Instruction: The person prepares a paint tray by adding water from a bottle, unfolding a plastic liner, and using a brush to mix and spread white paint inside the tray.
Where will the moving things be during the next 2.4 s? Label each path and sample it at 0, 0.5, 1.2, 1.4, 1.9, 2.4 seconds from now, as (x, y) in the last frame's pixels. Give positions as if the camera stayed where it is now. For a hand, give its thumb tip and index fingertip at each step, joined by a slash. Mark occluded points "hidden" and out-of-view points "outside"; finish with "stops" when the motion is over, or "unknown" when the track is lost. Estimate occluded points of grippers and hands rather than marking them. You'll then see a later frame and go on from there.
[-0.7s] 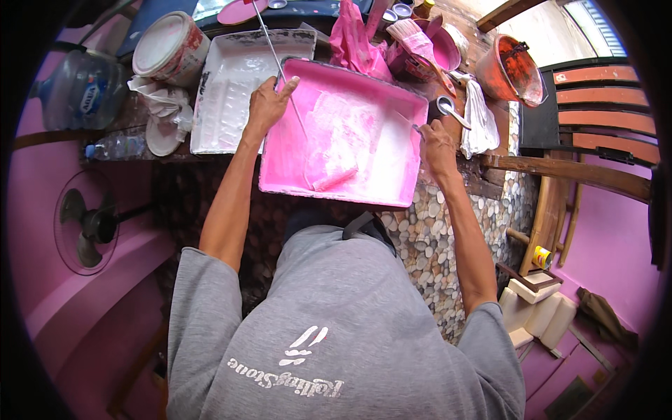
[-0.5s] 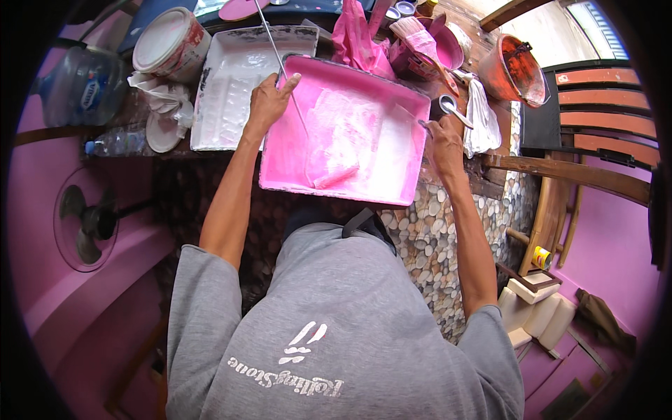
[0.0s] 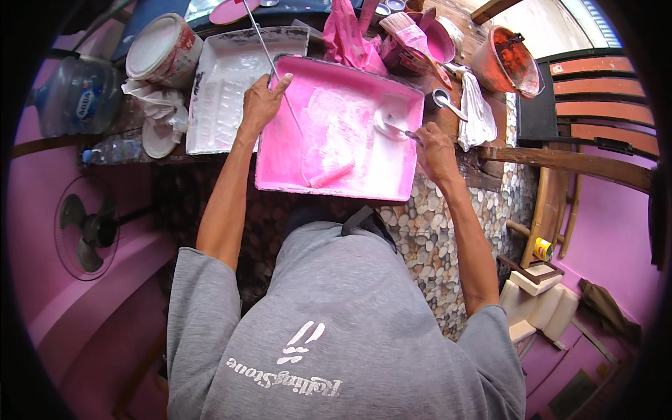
small paint-covered brush: (397, 130) (398, 164) (402, 171) (401, 173) (404, 166) (409, 137)
right hand: (422, 138)/(418, 133) (415, 183)/(411, 175) (425, 184)/(420, 177) (426, 182)/(421, 175) (428, 170)/(423, 164) (428, 150)/(427, 144)

